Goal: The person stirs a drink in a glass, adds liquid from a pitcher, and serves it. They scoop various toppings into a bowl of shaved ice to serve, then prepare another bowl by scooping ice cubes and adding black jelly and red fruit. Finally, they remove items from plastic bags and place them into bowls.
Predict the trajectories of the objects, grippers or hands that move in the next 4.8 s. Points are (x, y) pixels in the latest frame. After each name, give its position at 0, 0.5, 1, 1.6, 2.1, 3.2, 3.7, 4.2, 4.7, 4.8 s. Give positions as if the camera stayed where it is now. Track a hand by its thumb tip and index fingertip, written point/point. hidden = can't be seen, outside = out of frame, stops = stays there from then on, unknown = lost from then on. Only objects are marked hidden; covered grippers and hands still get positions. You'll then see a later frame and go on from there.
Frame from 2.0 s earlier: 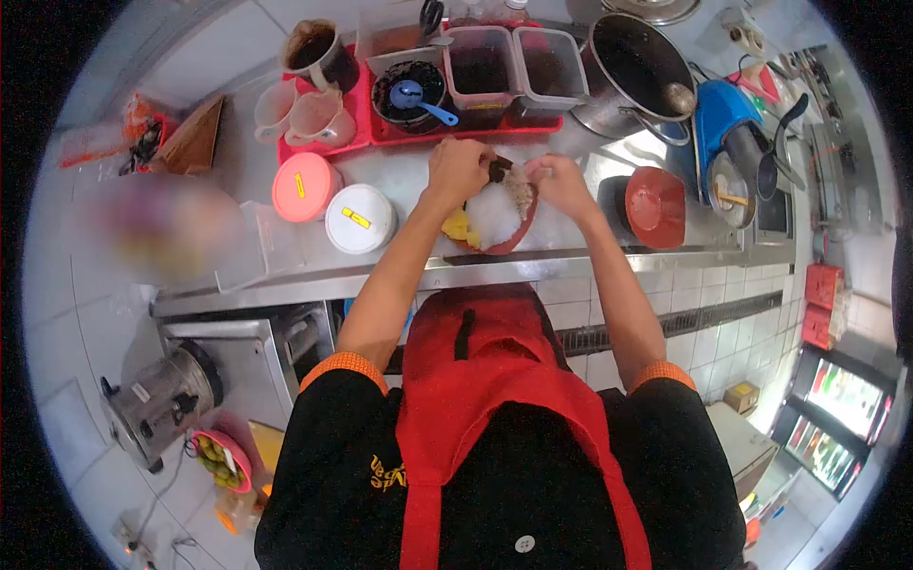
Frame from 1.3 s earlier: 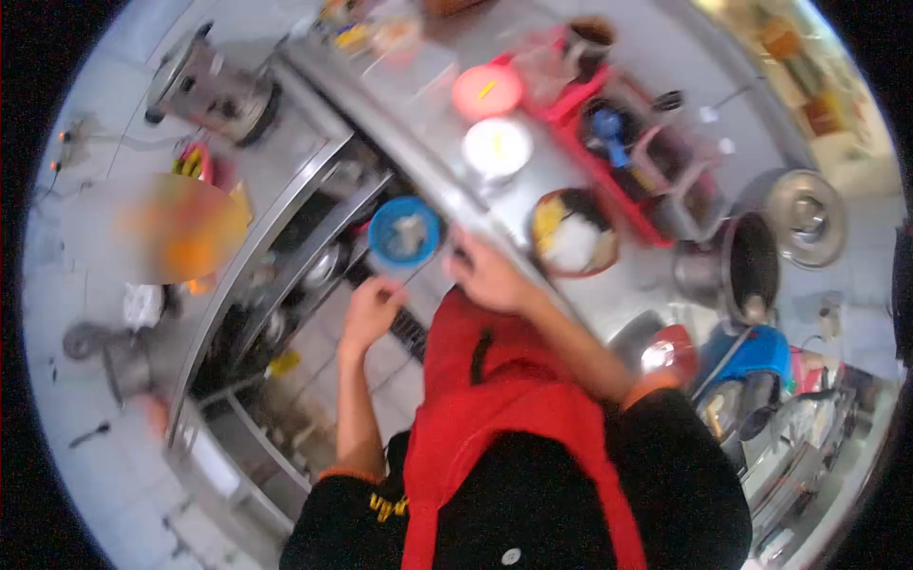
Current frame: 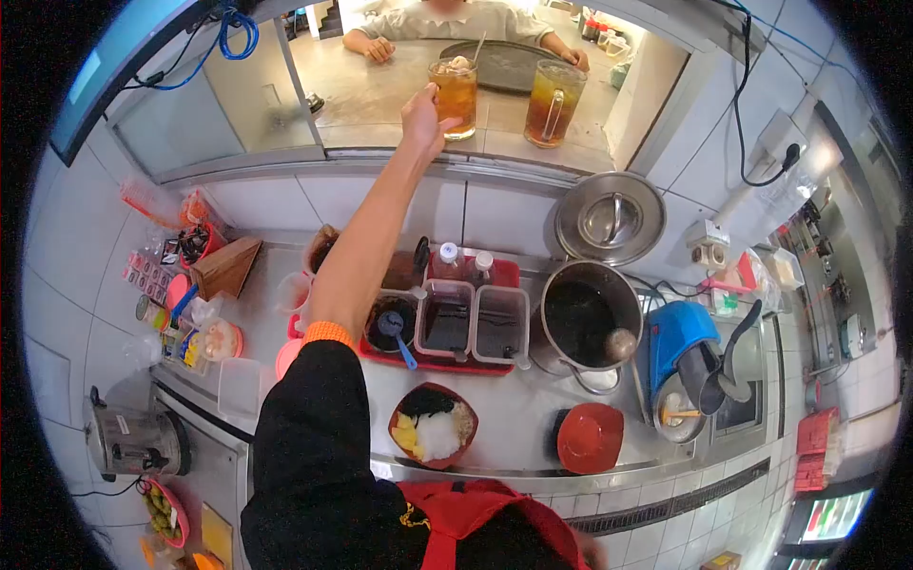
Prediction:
glass mug of iced tea: (454, 98) (362, 296) (268, 493) (217, 546) hidden outside stops
long metal spoon: (476, 51) (391, 222) (233, 494) outside hidden outside hidden outside outside outside
left hand: (432, 82)/(439, 89) (310, 300)/(328, 302) (255, 516)/(249, 494) (216, 564)/(209, 547) unknown
right hand: (551, 531)/(549, 528) (420, 317)/(441, 238) (174, 476)/(196, 457) unknown

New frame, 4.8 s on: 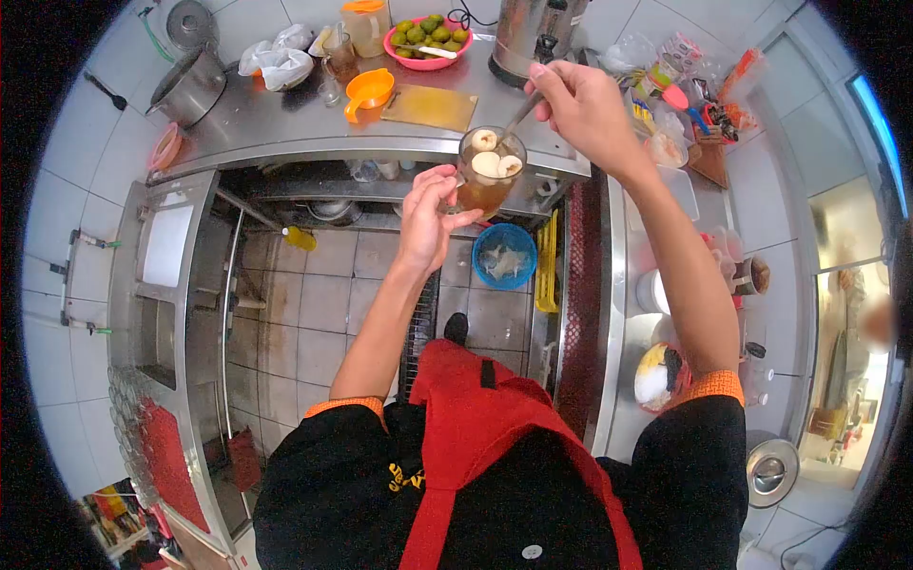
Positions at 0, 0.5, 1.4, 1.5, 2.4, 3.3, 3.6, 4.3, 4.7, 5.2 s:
glass mug of iced tea: (489, 170) (484, 157) (468, 162) (467, 162) (455, 167) (470, 170) (463, 167) (459, 167) (464, 163) (470, 162)
long metal spoon: (521, 115) (511, 94) (512, 127) (516, 128) (506, 120) (496, 123) (508, 127) (503, 116) (508, 125) (530, 142)
left hand: (449, 176)/(457, 164) (452, 176)/(456, 164) (435, 180)/(439, 164) (432, 181)/(436, 165) (426, 188)/(427, 173) (432, 188)/(438, 174) (428, 184)/(435, 173) (428, 182)/(429, 168) (434, 184)/(435, 168) (441, 182)/(441, 167)
right hand: (536, 66)/(536, 91) (532, 49)/(536, 53) (532, 75)/(526, 99) (545, 76)/(534, 98) (569, 73)/(550, 88) (515, 69)/(509, 91) (554, 78)/(538, 100) (573, 81)/(554, 92) (539, 77)/(539, 86) (589, 98)/(572, 115)

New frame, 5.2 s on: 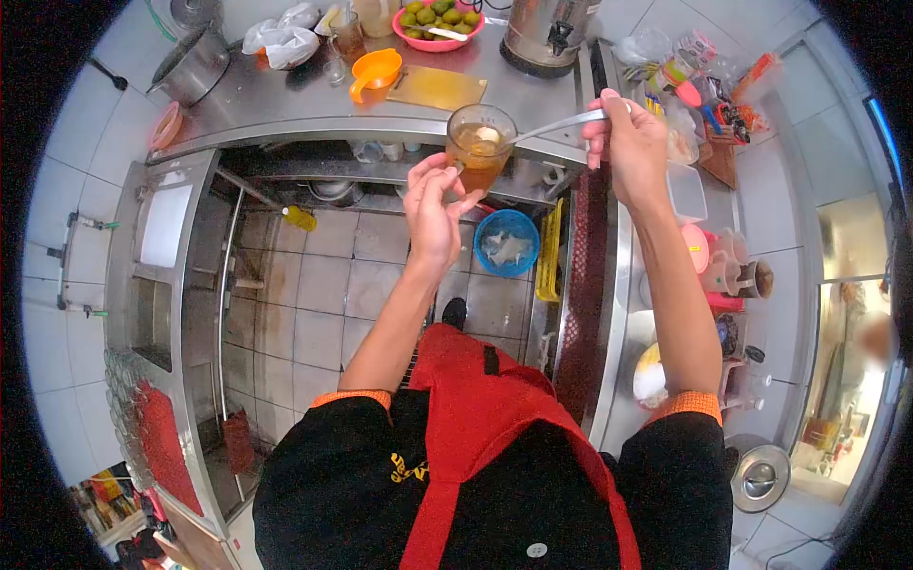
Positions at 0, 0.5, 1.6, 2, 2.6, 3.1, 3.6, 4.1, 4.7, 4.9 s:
glass mug of iced tea: (479, 147) (474, 147) (616, 180) (719, 188) (766, 200) (776, 211) (784, 213) stops
long metal spoon: (544, 130) (543, 119) (638, 196) (732, 195) (781, 207) (791, 215) (798, 220) stops
measuring pitcher of dark tea: (755, 278) (755, 278) (755, 278) (763, 281) (797, 274) (804, 262) (805, 261) (808, 263) (818, 262) (819, 263)
left hand: (448, 166)/(448, 151) (447, 164)/(445, 150) (586, 171)/(591, 167) (705, 176)/(702, 173) (759, 189)/(756, 184) (769, 212)/(763, 206) (777, 215)/(772, 212) stops
right hand: (608, 88)/(589, 104) (615, 93)/(594, 101) (761, 239)/(751, 245) (768, 278)/(761, 305) (824, 288)/(822, 284) (833, 259)/(830, 255) (832, 252)/(829, 251) (833, 252)/(831, 250) (841, 255)/(837, 254) (842, 256)/(838, 255)

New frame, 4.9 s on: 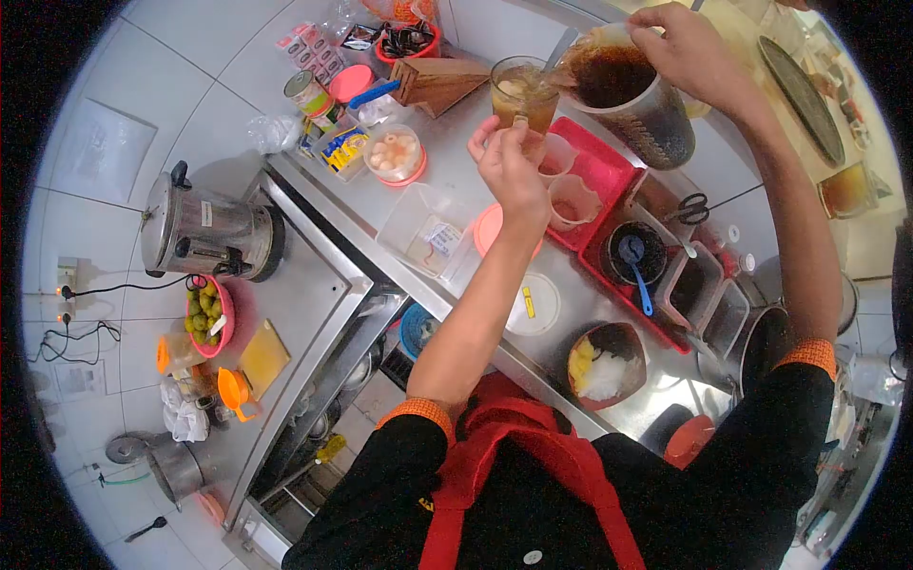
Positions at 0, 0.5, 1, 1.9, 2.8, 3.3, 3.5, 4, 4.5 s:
glass mug of iced tea: (524, 95) (533, 99) (579, 85) (858, 140) (829, 130) hidden hidden hidden hidden
long metal spoon: (551, 66) (558, 63) (587, 42) (837, 89) hidden hidden hidden hidden hidden
measuring pitcher of dark tea: (629, 94) (637, 99) (620, 131) (597, 155) stops
left hand: (515, 123)/(504, 117) (519, 121)/(536, 138) (515, 94)/(518, 92) (797, 62)/(799, 69) (796, 74)/(794, 75) (812, 271)/(807, 259) (648, 383)/(652, 376) (581, 368)/(580, 361) (451, 300)/(442, 288)
right hand: (649, 29)/(643, 29) (659, 38)/(653, 36) (664, 111)/(661, 107) (647, 330)/(631, 299) (548, 463)/(538, 456) (547, 477)/(538, 466) (568, 494)/(561, 492) (617, 407)/(623, 394) (491, 265)/(506, 207)

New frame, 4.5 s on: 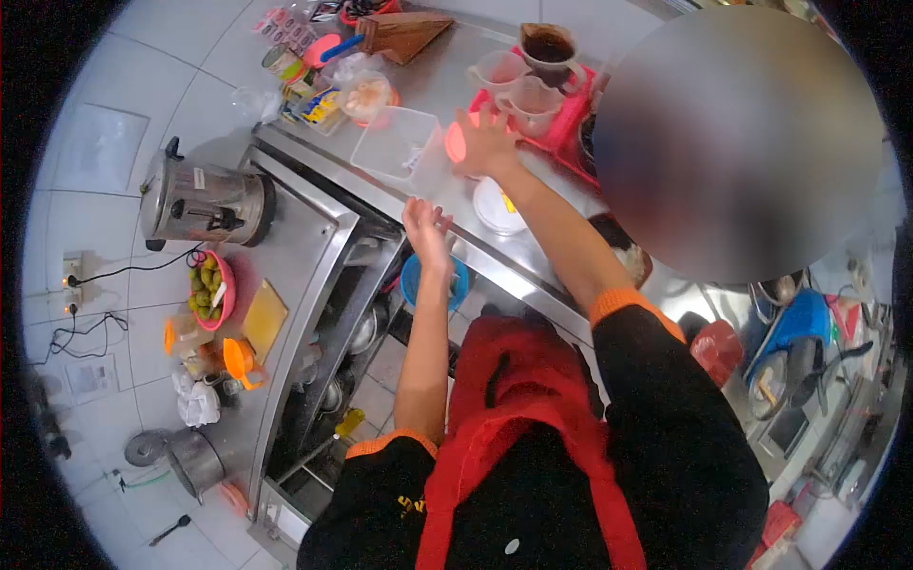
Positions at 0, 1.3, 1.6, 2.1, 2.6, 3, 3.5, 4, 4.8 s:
round pink lid with yellow label: (468, 140) (494, 200) stops
clear round tub of red fruit: (471, 152) (417, 245) (392, 247) (555, 268) (700, 329) (669, 343) (652, 337) (651, 320) (518, 321)
orange plastic spoon: hidden hidden hidden (769, 394) (783, 391) (720, 343) (698, 358) (685, 334) (627, 294)
left hand: (425, 200)/(418, 195) (363, 222)/(414, 206) (374, 205)/(433, 200) (584, 223)/(634, 240) (710, 286)/(730, 310) (690, 294)/(704, 312) (645, 283)/(676, 310) (633, 282)/(671, 301) (491, 300)/(545, 301)
right hand: (462, 166)/(469, 111) (495, 185)/(487, 129) (634, 108)/(645, 101) (766, 400)/(771, 394) (780, 414)/(784, 407) (729, 384)/(736, 372) (718, 374)/(717, 377) (708, 347)/(704, 340) (639, 321)/(638, 311)

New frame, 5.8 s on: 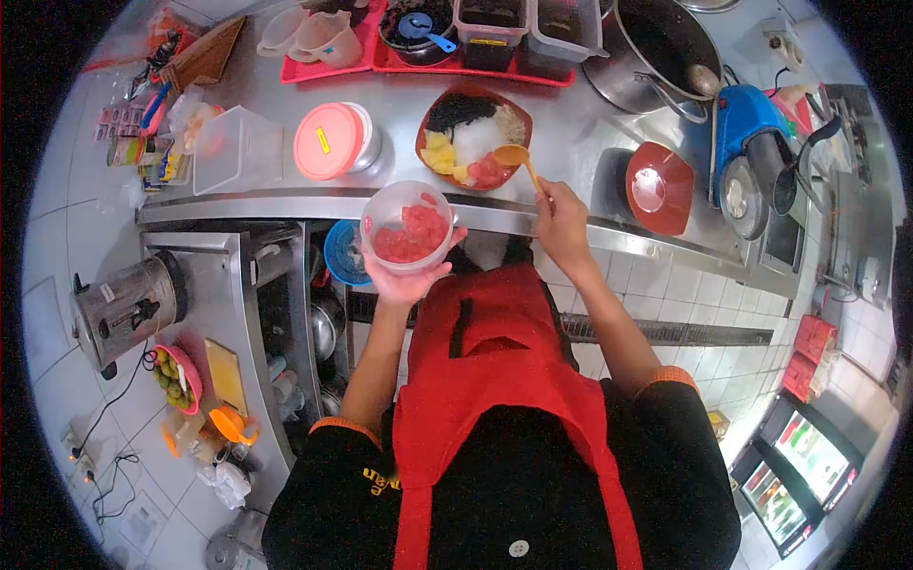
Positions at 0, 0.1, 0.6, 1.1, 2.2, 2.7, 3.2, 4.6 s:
clear round tub of red fruit: (408, 228) (407, 229) (399, 246) (395, 221) (589, 177) (594, 155) stops
orange plastic spoon: (524, 161) (516, 167) (514, 172) (518, 170) (680, 178) (748, 220) (774, 167) hidden
left hand: (364, 219)/(432, 197) (365, 220)/(432, 197) (358, 225)/(410, 199) (347, 217)/(416, 193) (558, 152)/(587, 157) (568, 162)/(565, 163) (408, 164)/(411, 160) (396, 141)/(412, 143)
right hand: (543, 194)/(539, 179) (537, 199)/(534, 184) (535, 201)/(533, 200) (531, 182)/(525, 179) (664, 203)/(662, 198) (734, 238)/(733, 235) (591, 56)/(591, 66) outside

